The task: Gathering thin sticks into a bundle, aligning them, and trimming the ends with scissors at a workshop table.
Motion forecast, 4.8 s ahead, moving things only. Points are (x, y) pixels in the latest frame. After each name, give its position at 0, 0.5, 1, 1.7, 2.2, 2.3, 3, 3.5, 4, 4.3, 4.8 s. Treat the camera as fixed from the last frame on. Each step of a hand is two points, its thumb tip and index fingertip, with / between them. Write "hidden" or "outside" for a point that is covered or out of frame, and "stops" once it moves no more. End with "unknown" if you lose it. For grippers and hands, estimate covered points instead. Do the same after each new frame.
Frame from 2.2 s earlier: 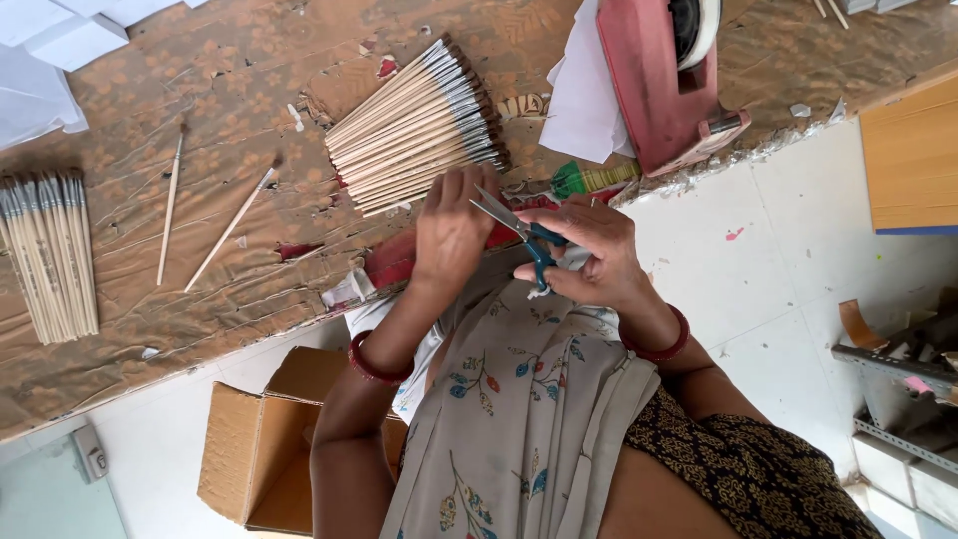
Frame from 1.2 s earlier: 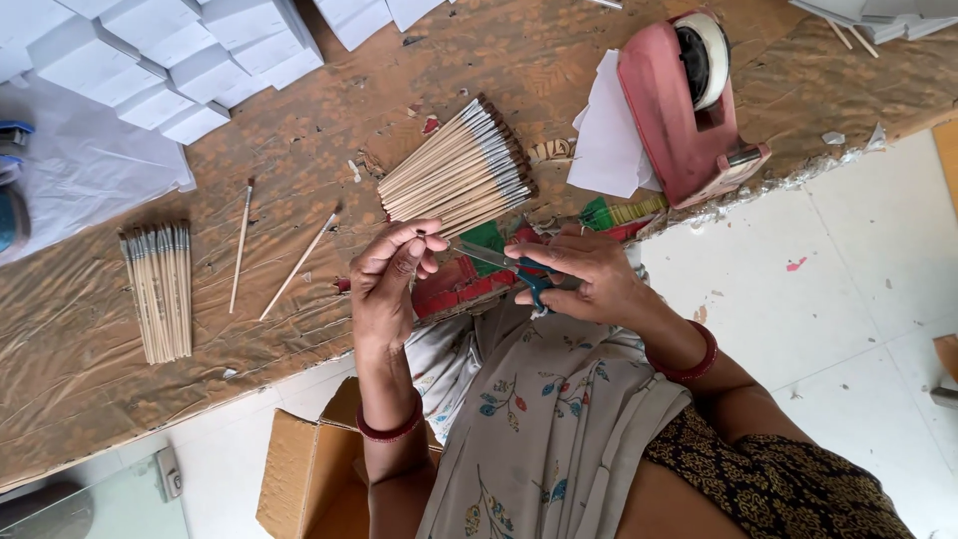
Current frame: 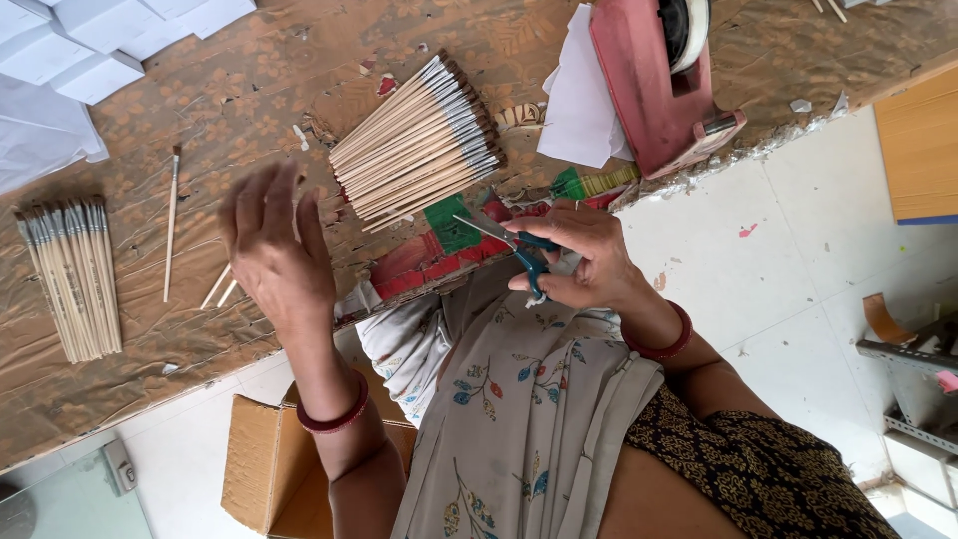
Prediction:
teal-handled scissors: (516, 244) (534, 236) (598, 204) (588, 195) (520, 232) (509, 239) (495, 251) (493, 248) (525, 225) (544, 216) (511, 239)
thin wooden paintbrush: hidden (440, 205) (438, 220) (495, 399) (382, 246) (385, 245) (408, 250) (409, 251) (306, 259) stops
thin wooden paintbrush: hidden hidden hidden hidden hidden hidden hidden hidden hidden (427, 191) (395, 239)
left hand: (313, 187)/(304, 170) (496, 202)/(496, 177) (439, 235)/(465, 210) outside (395, 245)/(404, 213) (392, 239)/(395, 213) (415, 235)/(424, 217) (418, 242)/(423, 223) (455, 188)/(462, 161) (488, 182)/(489, 154) (388, 222)/(394, 201)
right hand: (519, 278)/(507, 225) (534, 273)/(530, 219) (568, 245)/(584, 188) (569, 241)/(571, 188) (522, 274)/(516, 214) (518, 280)/(507, 216) (510, 281)/(488, 232) (509, 277)/(487, 227) (522, 265)/(520, 207) (540, 257)/(543, 199) (521, 275)/(511, 218)

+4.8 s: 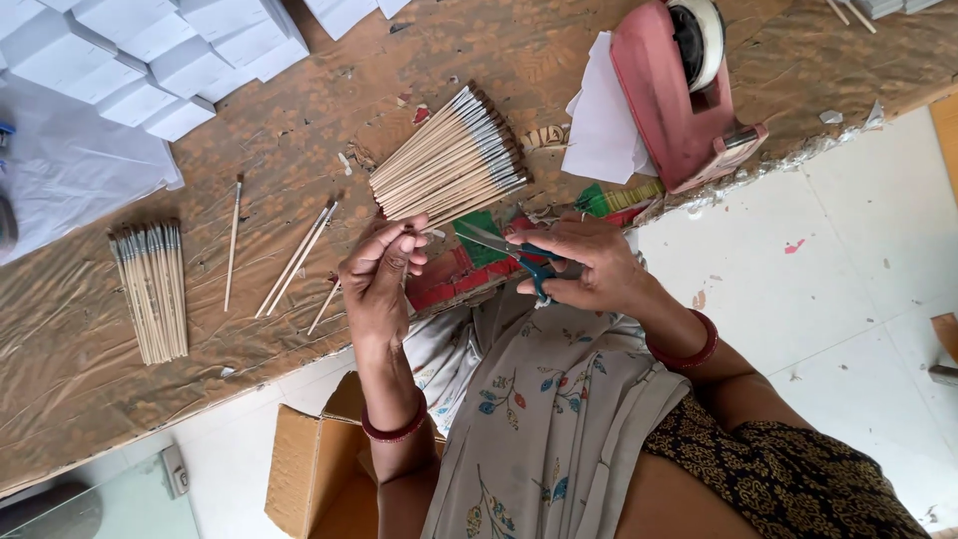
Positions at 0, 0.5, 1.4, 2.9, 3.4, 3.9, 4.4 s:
thin wooden paintbrush: (407, 252) (417, 261) (369, 252) (245, 189) stops
thin wooden paintbrush: hidden hidden hidden (425, 258) (432, 262) (429, 263) (275, 209)
left hand: (407, 239)/(413, 220) (430, 247)/(435, 230) (388, 225)/(391, 213) (425, 250)/(433, 231) (445, 255)/(446, 236) (439, 257)/(440, 236) (490, 199)/(488, 183)
right hand: (529, 286)/(517, 233) (520, 289)/(498, 243) (523, 284)/(505, 239) (527, 290)/(509, 242) (524, 295)/(504, 246) (522, 291)/(503, 248) (523, 295)/(520, 239)

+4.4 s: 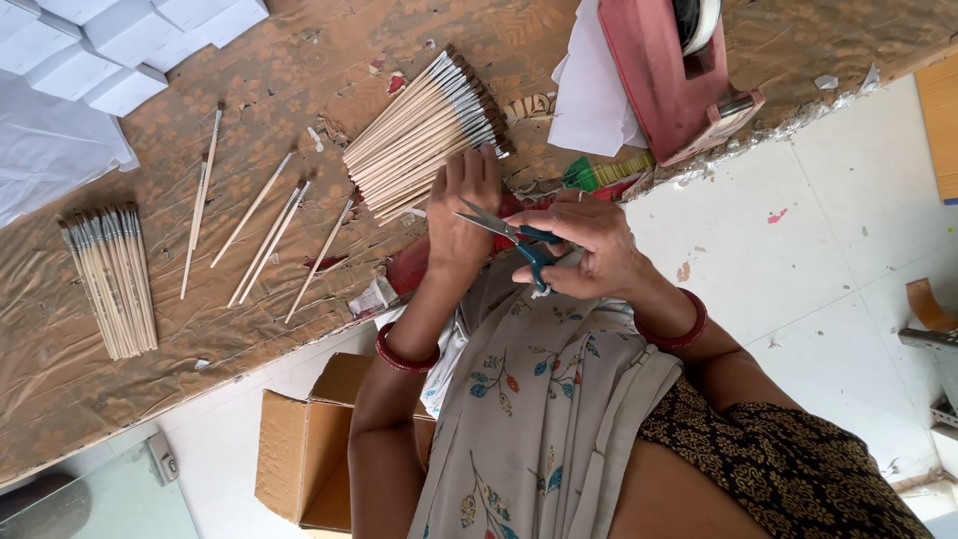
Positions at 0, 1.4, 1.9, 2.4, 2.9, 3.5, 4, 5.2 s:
teal-handled scissors: (516, 237) (500, 247) (495, 247) (495, 247) (515, 230) (531, 225) (499, 246) (488, 244)
thin wooden paintbrush: (442, 190) (416, 244) (418, 249) (416, 248) (272, 253) stops
thin wooden paintbrush: hidden hidden hidden hidden hidden (417, 204) (402, 249) (407, 250)
left hand: (479, 179)/(476, 162) (412, 229)/(419, 210) (432, 236)/(433, 214) (427, 240)/(428, 219) (474, 187)/(475, 161) (420, 211)/(422, 177) (399, 230)/(401, 202) (418, 240)/(416, 220)
right hand: (517, 279)/(512, 221) (516, 278)/(496, 228) (513, 279)/(492, 227) (510, 273)/(492, 228) (516, 273)/(509, 209) (530, 265)/(528, 204) (516, 280)/(497, 229) (506, 272)/(484, 228)

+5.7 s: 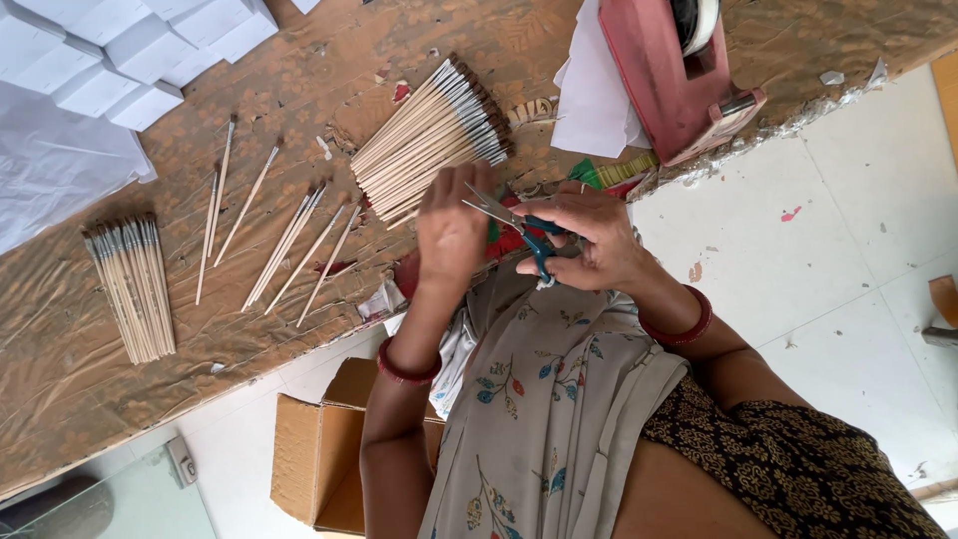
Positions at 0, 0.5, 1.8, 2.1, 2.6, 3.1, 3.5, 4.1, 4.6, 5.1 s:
teal-handled scissors: (521, 226) (548, 220) (497, 249) (497, 244) (523, 226) (538, 217) (525, 233) (512, 243) (503, 246) (502, 241)
thin wooden paintbrush: hidden (451, 201) (424, 252) (420, 251) (288, 255) stops
thin wooden paintbrush: hidden hidden hidden hidden hidden (444, 207) (419, 216) (418, 247) stops
left hand: (472, 182)/(473, 166) (460, 204)/(471, 167) (434, 241)/(431, 219) (433, 244)/(429, 225) (417, 187)/(419, 169) (468, 188)/(474, 152) (422, 222)/(418, 193) (410, 228)/(410, 203) (424, 230)/(425, 211) (432, 233)/(432, 216)
right hand: (524, 270)/(517, 212) (543, 260)/(545, 202) (509, 282)/(489, 227) (513, 270)/(491, 226) (522, 265)/(516, 203) (536, 254)/(534, 200) (528, 272)/(522, 210) (523, 282)/(506, 223) (512, 282)/(493, 226) (510, 276)/(491, 221)

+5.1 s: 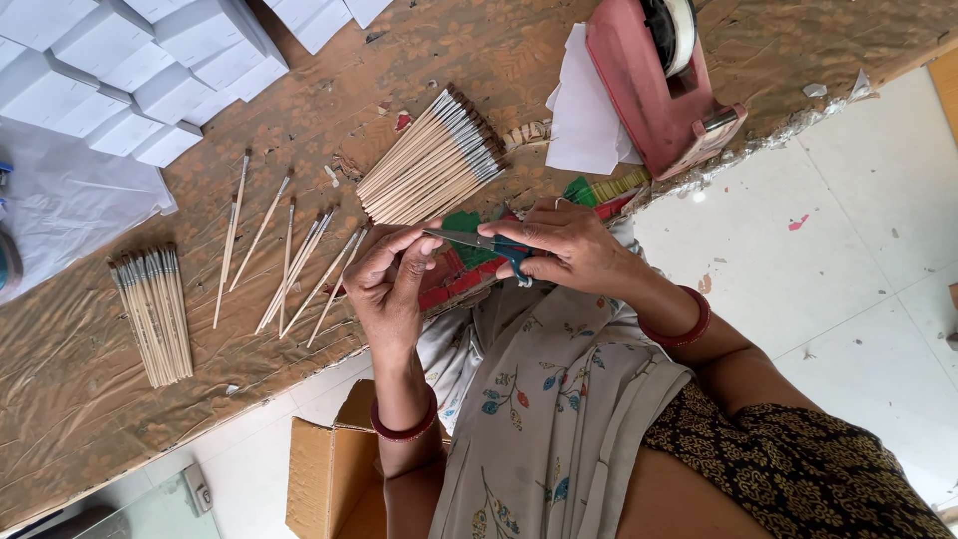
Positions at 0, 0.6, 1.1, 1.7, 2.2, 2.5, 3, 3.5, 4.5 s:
teal-handled scissors: (495, 246) (500, 252) (494, 251) (539, 225) (559, 218) (540, 226) (523, 246) (508, 252) (506, 255)
thin wooden paintbrush: (415, 249) (416, 254) (416, 257) (285, 290) stops
thin wooden paintbrush: hidden hidden hidden hidden (441, 224) (418, 236) (417, 249) (419, 255) (413, 260)
left hand: (427, 240)/(426, 223) (418, 241)/(422, 223) (431, 248)/(425, 231) (447, 203)/(449, 189) (464, 212)/(472, 176) (433, 232)/(441, 200) (425, 236)/(431, 221) (437, 242)/(438, 227) (435, 249)/(432, 230)
right hand: (505, 279)/(484, 227) (513, 286)/(489, 234) (513, 279)/(486, 233) (533, 268)/(531, 208) (551, 258)/(548, 199) (539, 267)/(536, 210) (525, 285)/(510, 226) (517, 292)/(496, 234) (519, 295)/(498, 238)

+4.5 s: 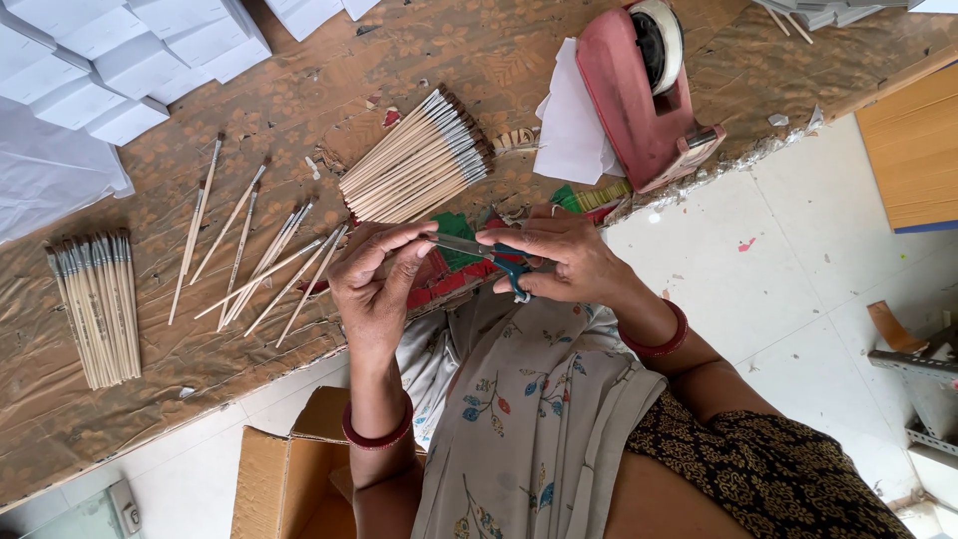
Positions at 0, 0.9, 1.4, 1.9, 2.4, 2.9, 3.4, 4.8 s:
teal-handled scissors: (493, 253) (514, 239) (536, 231) (520, 238) (502, 252) (493, 256) (489, 256) (518, 239)
thin wooden paintbrush: (412, 250) (317, 237) (264, 266) (264, 266) (264, 266) (264, 266) (264, 266) hidden
thin wooden paintbrush: hidden hidden (428, 210) (405, 241) (407, 251) (410, 254) (415, 255) (264, 238)
left hand: (424, 243)/(423, 224) (363, 215)/(365, 208) (459, 193)/(459, 182) (418, 243)/(420, 212) (410, 242)/(414, 219) (418, 242)/(417, 224) (429, 250)/(426, 229) (418, 225)/(427, 192)
right hand: (502, 294)/(486, 235) (512, 283)/(502, 224) (525, 275)/(525, 215) (518, 274)/(515, 218) (508, 293)/(493, 233) (503, 293)/(484, 239) (498, 292)/(480, 238) (518, 277)/(517, 221)

